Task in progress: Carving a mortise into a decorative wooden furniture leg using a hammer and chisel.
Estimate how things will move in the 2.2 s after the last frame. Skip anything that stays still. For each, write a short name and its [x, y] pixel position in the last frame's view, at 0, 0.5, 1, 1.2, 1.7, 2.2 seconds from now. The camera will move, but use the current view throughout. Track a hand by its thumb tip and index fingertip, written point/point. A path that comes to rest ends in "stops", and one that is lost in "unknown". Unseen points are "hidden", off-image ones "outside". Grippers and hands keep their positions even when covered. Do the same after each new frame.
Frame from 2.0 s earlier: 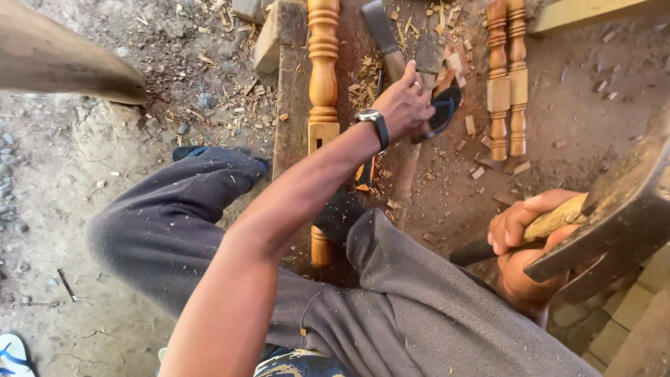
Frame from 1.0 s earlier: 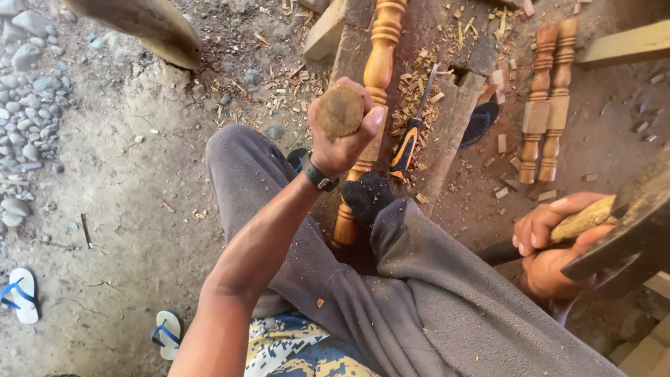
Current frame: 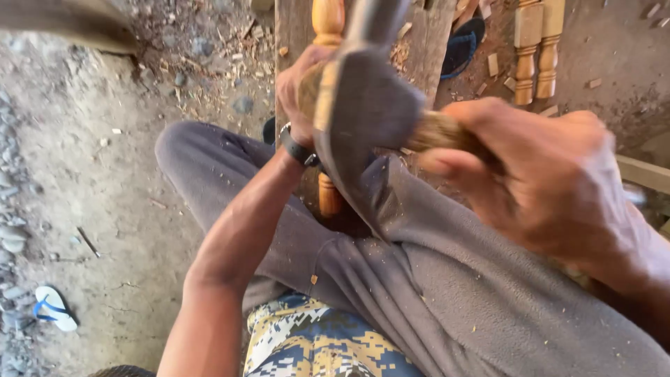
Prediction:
claw hammer with black grip: [424, 131] [453, 123] [462, 127] [403, 142] [538, 136] [587, 189]
large wooden-handled chisel: [310, 92] [320, 77] [308, 100] [323, 100] [220, 71] [409, 76]
left hand: [343, 67]/[336, 67] [346, 82]/[343, 71] [344, 93]/[338, 89] [357, 87]/[350, 84] [322, 93]/outside [449, 113]/[445, 75]
right hand: [427, 171]/[436, 135] [457, 160]/[465, 144] [463, 165]/[467, 148] [400, 172]/[409, 139] [526, 175]/[533, 161] [568, 146]/[555, 187]

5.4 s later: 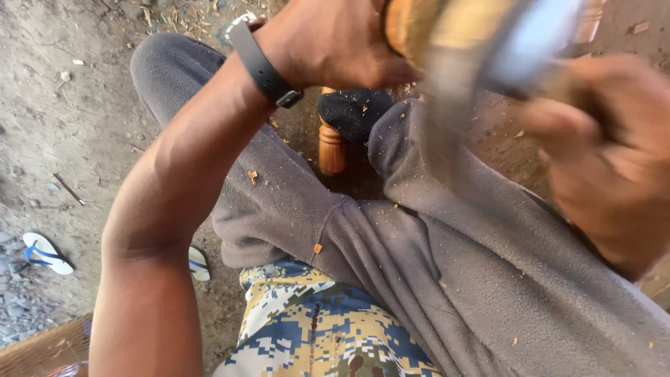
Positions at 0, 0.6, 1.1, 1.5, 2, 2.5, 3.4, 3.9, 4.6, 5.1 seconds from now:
claw hammer with black grip: [534, 73] outside outside outside outside outside [455, 85] [554, 55] [553, 65] [572, 51]
narrow orange-and-black chisel: [494, 7] [494, 7] [494, 7] [480, 20] hidden hidden hidden hidden [338, 104] [344, 115]
right hand: [564, 123]/[565, 89] outside outside outside outside outside/[655, 79] [435, 119]/[452, 80] [539, 98]/[541, 96] [541, 107]/[543, 111] [552, 99]/[550, 103]

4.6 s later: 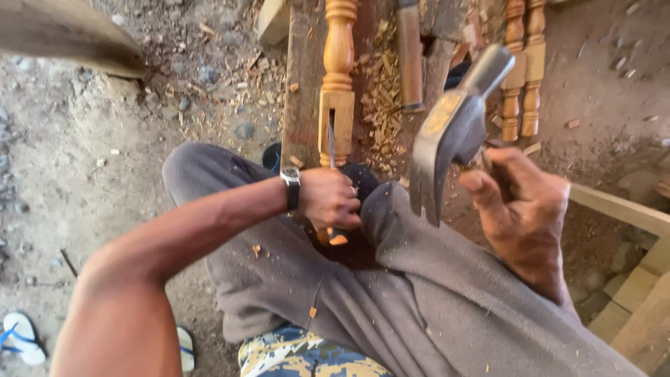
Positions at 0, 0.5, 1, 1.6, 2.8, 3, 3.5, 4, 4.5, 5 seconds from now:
claw hammer with black grip: [473, 155] [482, 147] [475, 154] [471, 156] [472, 160] [468, 160] [466, 157] [485, 130] [478, 114] [480, 9]
narrow orange-and-black chisel: [333, 183] [337, 189] [349, 179] [348, 192] [333, 202] [333, 204] [335, 182] outside outside outside
left hand: [358, 221]/[346, 215] [367, 241]/[350, 234] [366, 222]/[354, 217] [370, 246]/[354, 236] [367, 246]/[353, 236] [370, 244]/[352, 236] [359, 221]/[346, 216] [339, 40]/[323, 11] [369, 13]/[360, 26] [372, 8]/[366, 15]
right hand: [468, 181]/[477, 183] [474, 176]/[479, 178] [465, 176]/[471, 173] [461, 179]/[467, 176] [462, 187]/[467, 179] [458, 184]/[464, 176] [456, 181]/[463, 175] [484, 153]/[481, 157] [473, 128]/[474, 133] [453, 25]/outside

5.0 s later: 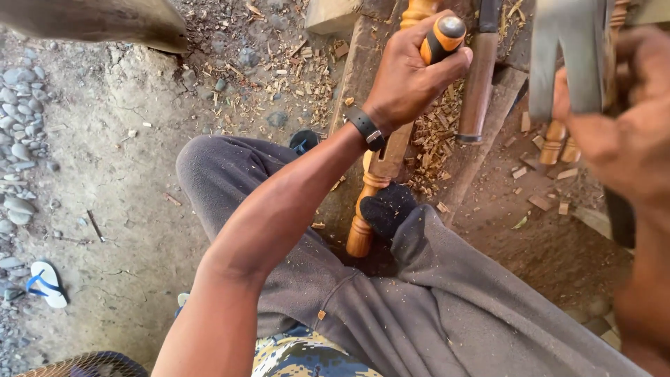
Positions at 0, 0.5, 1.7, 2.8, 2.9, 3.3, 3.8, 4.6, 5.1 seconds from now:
claw hammer with black grip: [591, 79] [501, 48] [564, 186] [524, 230] [503, 250] [463, 226] [533, 225] [540, 228] [510, 191]
narrow orange-and-black chisel: [438, 47] [423, 52] [395, 51] [400, 191] [396, 195] hidden hidden [409, 189] [436, 111]
left hand: [469, 53]/[459, 57] [458, 44]/[454, 47] [445, 36]/[415, 69] [439, 210]/[415, 202] [422, 222]/[407, 201] [414, 220]/[410, 198] unknown
right hand: [554, 87]/[584, 58] [537, 43]/[528, 45] [523, 197]/[544, 172] [511, 226]/[513, 216] [516, 221]/[511, 229] [498, 206]/[512, 233] [553, 209]/[542, 220] [559, 216]/[542, 221] [501, 192]/[518, 183]

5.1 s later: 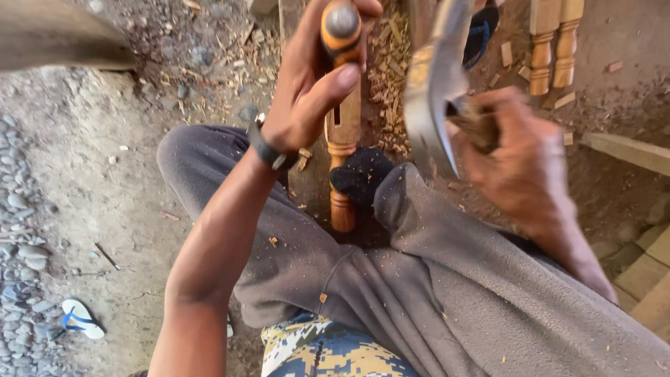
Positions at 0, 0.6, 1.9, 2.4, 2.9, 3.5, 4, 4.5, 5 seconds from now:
claw hammer with black grip: [471, 120] [433, 143] [424, 118] [429, 141] stops
narrow orange-and-black chisel: [341, 44] [360, 187] [344, 170] [264, 213] [253, 180] [255, 161] [238, 181] [270, 323] [261, 302]
turned wooden leg with mortise: [343, 110] [343, 110] [343, 110] [343, 110] [343, 110] [343, 110] [343, 110] [356, 142] [360, 175]
left hand: [363, 64]/[368, 19] [400, 221]/[384, 207] [364, 222]/[361, 212] [295, 219]/[293, 204] [259, 174]/[250, 169] [271, 153]/[257, 152] [248, 163]/[234, 164] [271, 283]/[268, 294] unknown
right hand: [465, 125]/[479, 110] [400, 141]/[415, 132] [403, 121]/[417, 107] [564, 200]/[586, 194] [546, 362]/[555, 349] [499, 320]/[537, 322] [405, 262]/[414, 244] [317, 180]/[346, 160] [313, 211]/[317, 177]

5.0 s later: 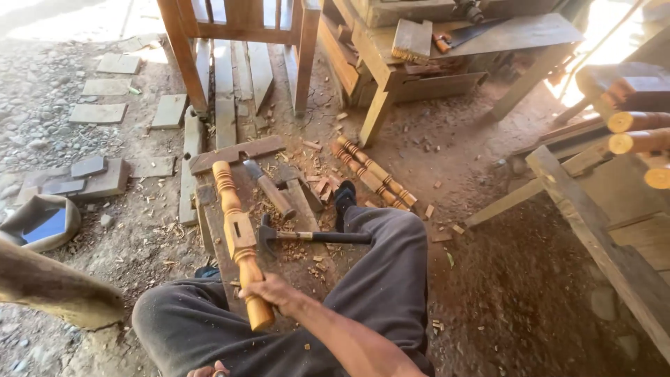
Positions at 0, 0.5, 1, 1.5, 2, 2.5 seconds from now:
narrow orange-and-black chisel: outside [199, 365] [268, 283] [255, 272] stops
turned wooden leg with mortise: [239, 228] [268, 206] [314, 223] [288, 299] [270, 257] [293, 261]
right hand: [243, 297]/[246, 284] [288, 289]/[296, 267] [345, 289]/[352, 262] [364, 308]/[356, 284] [351, 298]/[355, 269] [333, 345]/[345, 323]

